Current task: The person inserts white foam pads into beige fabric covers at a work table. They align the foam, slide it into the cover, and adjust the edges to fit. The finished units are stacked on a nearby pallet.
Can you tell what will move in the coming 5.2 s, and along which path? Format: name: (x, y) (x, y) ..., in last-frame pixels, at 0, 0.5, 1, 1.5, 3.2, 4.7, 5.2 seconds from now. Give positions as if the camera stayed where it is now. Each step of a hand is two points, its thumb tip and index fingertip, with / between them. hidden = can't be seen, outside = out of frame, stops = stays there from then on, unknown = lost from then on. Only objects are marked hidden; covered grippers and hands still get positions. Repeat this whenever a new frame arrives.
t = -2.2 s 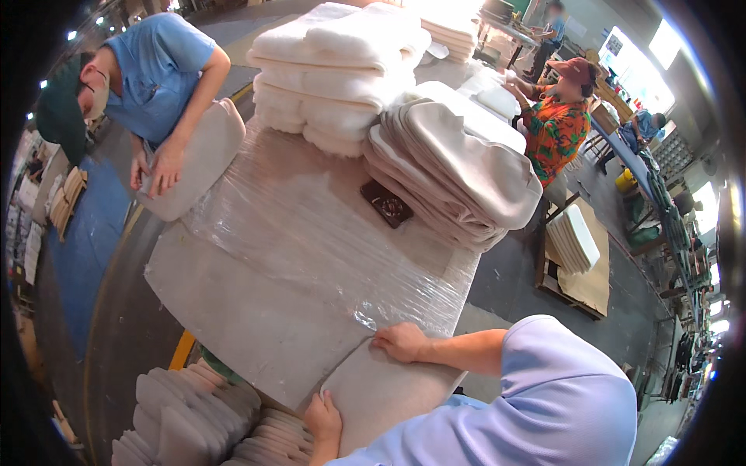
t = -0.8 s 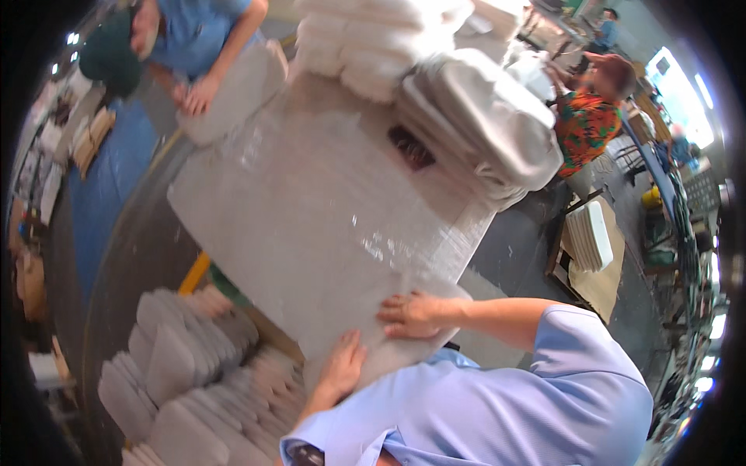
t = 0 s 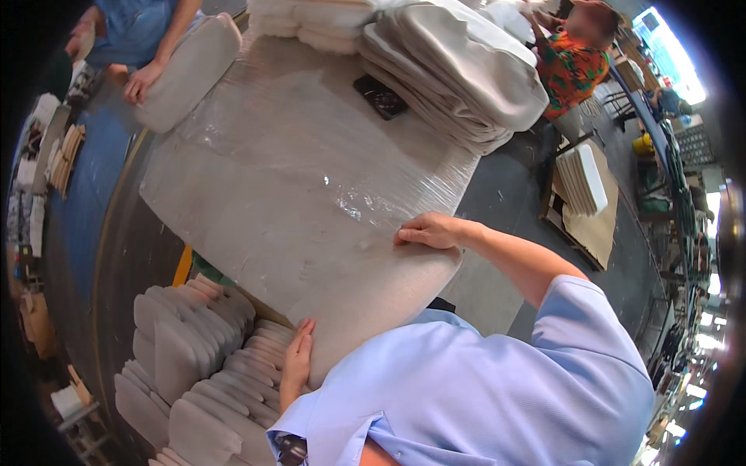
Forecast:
foam pad in beige fabric cover: (371, 297) (363, 293) (350, 288) (362, 269) (346, 302) (320, 274) (320, 272)
left hand: (311, 331)/(315, 321) (267, 334)/(285, 323) (255, 323)/(267, 318) (354, 290)/(331, 263) (338, 312)/(329, 298) (199, 292)/(203, 279) (240, 324)/(221, 303)
right hand: (396, 232)/(397, 241) (437, 184)/(415, 204) (432, 174)/(410, 196) (429, 173)/(409, 189) (366, 304)/(353, 282) (439, 224)/(403, 229) (428, 199)/(401, 223)

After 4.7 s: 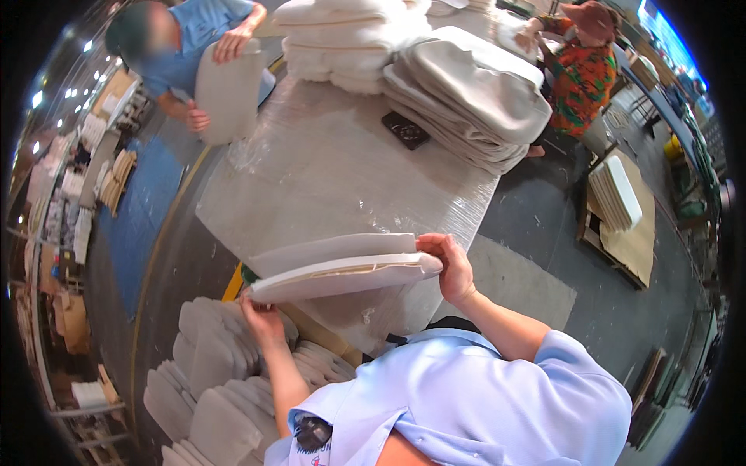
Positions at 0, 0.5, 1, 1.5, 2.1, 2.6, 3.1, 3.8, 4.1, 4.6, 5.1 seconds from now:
foam pad in beige fabric cover: (347, 280) (348, 278) (378, 254) (377, 256) (374, 253) (379, 254) (385, 249) (386, 252) (374, 250) (373, 253) (366, 252)
left hand: (241, 294)/(246, 284) (275, 323)/(260, 305) (381, 337)/(360, 300) (370, 180)/(360, 161) (365, 174)/(364, 172) (366, 176)/(367, 179) (378, 175)/(379, 164) (367, 180)/(369, 177) (355, 181)/(356, 178) (354, 187)/(353, 184) (349, 191)/(350, 186)
right hand: (450, 232)/(420, 239) (441, 211)/(419, 235) (408, 128)/(391, 144) (390, 190)/(383, 177) (370, 160)/(360, 172) (362, 161)/(364, 173) (392, 173)/(399, 178) (374, 194)/(380, 194) (374, 177)/(377, 189) (362, 171)/(355, 170) (364, 155)/(352, 176)

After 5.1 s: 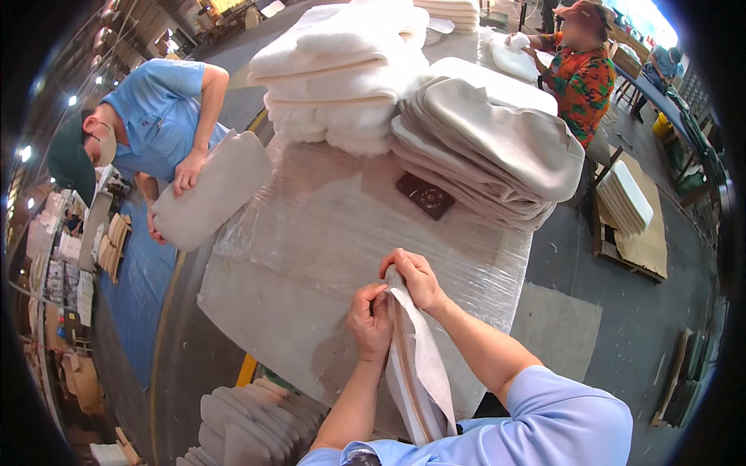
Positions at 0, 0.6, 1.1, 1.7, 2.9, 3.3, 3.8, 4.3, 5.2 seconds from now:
foam pad in beige fabric cover: (415, 363) (419, 365) (407, 360) (375, 401) (446, 359) (452, 358) (446, 358) (449, 352) (431, 348)
left hand: (382, 293)/(382, 287) (383, 290)/(384, 285) (382, 248)/(393, 245) (262, 348)/(279, 337) (466, 444)/(422, 402) (464, 437)/(421, 378) (396, 272)/(392, 268) (397, 270)/(393, 264) (341, 260)/(347, 243)
right hand: (396, 250)/(382, 273) (385, 266)/(377, 267) (379, 279)/(396, 236) (472, 394)/(451, 389) (422, 276)/(397, 244) (418, 276)/(403, 248) (415, 267)/(408, 256) (413, 264)/(405, 258) (406, 200)/(386, 216)

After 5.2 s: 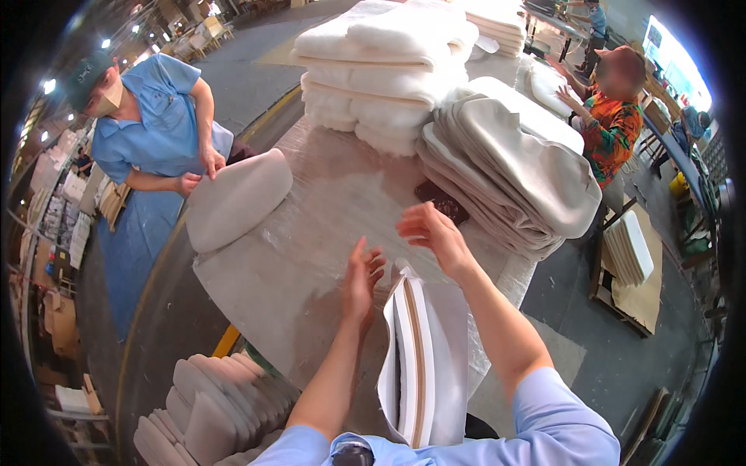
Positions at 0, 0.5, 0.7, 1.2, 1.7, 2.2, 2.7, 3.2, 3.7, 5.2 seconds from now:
foam pad in beige fabric cover: (422, 355) (426, 350) (427, 352) (423, 352) (426, 360) (422, 362) (420, 350) (427, 349) (423, 355) (448, 356)
left hand: (353, 252)/(361, 237) (384, 232)/(380, 217) (388, 230)/(384, 218) (400, 271)/(385, 243) (408, 286)/(407, 277) (414, 297)/(414, 297) (379, 236)/(386, 233) (397, 225)/(397, 219) (430, 311)/(402, 274) (487, 396)/(437, 328)
right hand: (429, 207)/(406, 218) (413, 217)/(390, 208) (413, 222)/(393, 210) (420, 240)/(405, 229) (412, 275)/(413, 272) (422, 292)/(418, 291) (434, 191)/(407, 200) (431, 217)/(410, 204) (427, 232)/(392, 241) (449, 459)/(431, 423)

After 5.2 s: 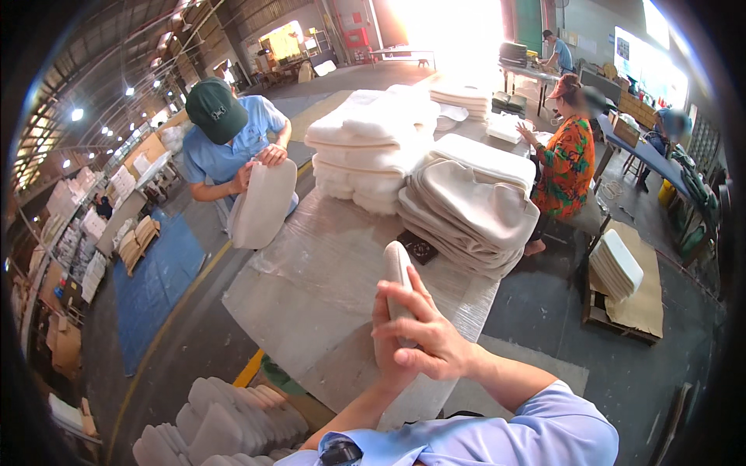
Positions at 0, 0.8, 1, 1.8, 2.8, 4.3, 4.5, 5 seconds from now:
foam pad in beige fabric cover: (403, 312) (347, 353) (342, 372) (377, 391) (389, 389) (384, 391) (380, 389) (355, 364)
left hand: (430, 334)/(392, 290) (289, 327)/(303, 322) (278, 326)/(310, 331) (330, 338)/(354, 342) (360, 334)/(368, 345) (373, 377)/(371, 360) (384, 400)/(358, 360) (343, 382)/(327, 352)
right hand: (395, 354)/(384, 334) (365, 379)/(371, 344) (377, 425)/(369, 388) (365, 331)/(367, 341) (367, 326)/(379, 334) (366, 316)/(304, 311) (406, 346)/(353, 353) (358, 379)/(349, 342)

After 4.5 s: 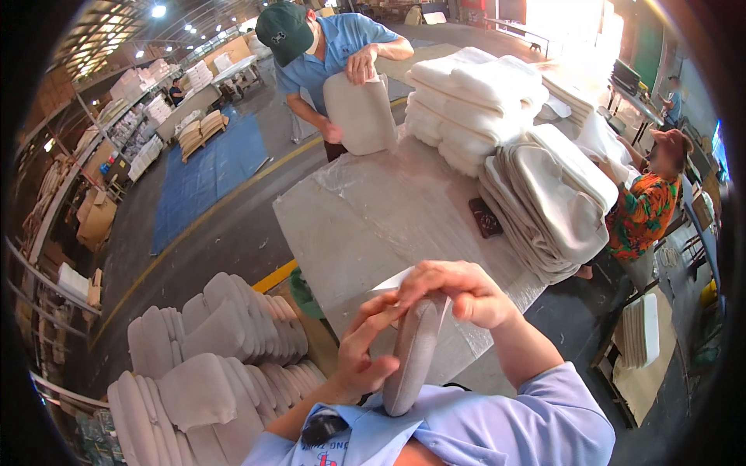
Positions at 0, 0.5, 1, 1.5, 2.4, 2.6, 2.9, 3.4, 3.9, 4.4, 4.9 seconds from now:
foam pad in beige fabric cover: (415, 345) (398, 309) (423, 316) (435, 314) (446, 317) (450, 329) (443, 323) (440, 317) (437, 337) (390, 296) (398, 331)
left hand: (410, 358)/(401, 306) (377, 324)/(374, 287) (399, 325)/(393, 305) (398, 284)/(411, 245) (388, 265)/(408, 214) (394, 284)/(405, 220) (434, 298)/(389, 223) (420, 319)/(409, 281) (425, 340)/(414, 304) (347, 263)/(354, 260) (357, 305)/(365, 305)
right hand: (467, 310)/(404, 298) (394, 326)/(401, 284) (400, 337)/(404, 319) (425, 257)/(403, 222) (448, 226)/(419, 217) (429, 267)/(419, 225) (439, 241)/(417, 223) (464, 288)/(456, 258) (457, 325)/(451, 290) (429, 275)/(434, 269) (442, 339)/(435, 331)

